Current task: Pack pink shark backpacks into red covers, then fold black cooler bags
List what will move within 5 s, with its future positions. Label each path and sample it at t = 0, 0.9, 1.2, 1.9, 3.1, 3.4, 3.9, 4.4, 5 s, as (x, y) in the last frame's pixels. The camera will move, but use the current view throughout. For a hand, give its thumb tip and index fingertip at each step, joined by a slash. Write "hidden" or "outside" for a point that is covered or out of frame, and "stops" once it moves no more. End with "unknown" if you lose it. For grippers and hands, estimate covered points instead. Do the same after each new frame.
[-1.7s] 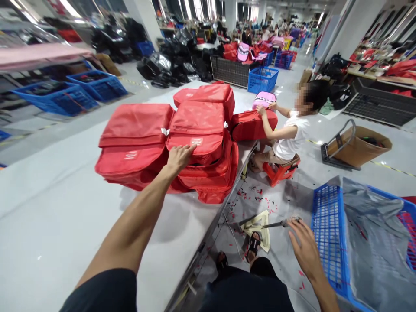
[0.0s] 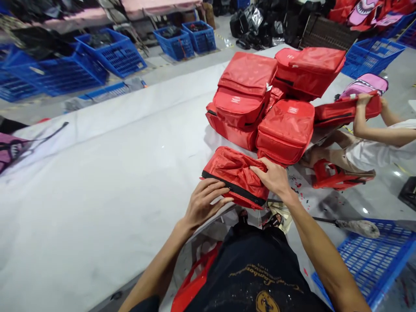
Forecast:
pink shark backpack with red lining: (237, 176) (237, 181) (236, 180) (243, 181) (294, 203) (332, 229) (368, 230) (364, 213) (347, 220)
left hand: (229, 195)/(230, 190) (226, 198)/(230, 197) (224, 197)/(228, 195) (231, 214)/(231, 218) unknown
right hand: (251, 167)/(254, 164) (254, 172)/(256, 168) (252, 171)/(254, 164) (254, 144)/(259, 140) (302, 209)/(299, 198) (384, 268)/(372, 252) (415, 251)/(392, 252) (387, 203)/(382, 217) (400, 229)/(377, 233)

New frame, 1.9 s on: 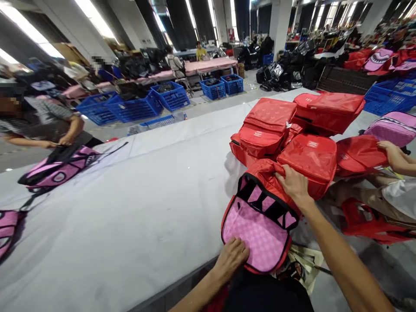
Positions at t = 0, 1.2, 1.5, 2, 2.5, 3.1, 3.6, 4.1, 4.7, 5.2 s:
pink shark backpack with red lining: (261, 212) (314, 248) (361, 294) outside (408, 285) (386, 290) (406, 295) (382, 291) (370, 301) outside
right hand: (275, 175)/(280, 171) (332, 262)/(327, 245) outside outside outside outside outside outside outside unknown

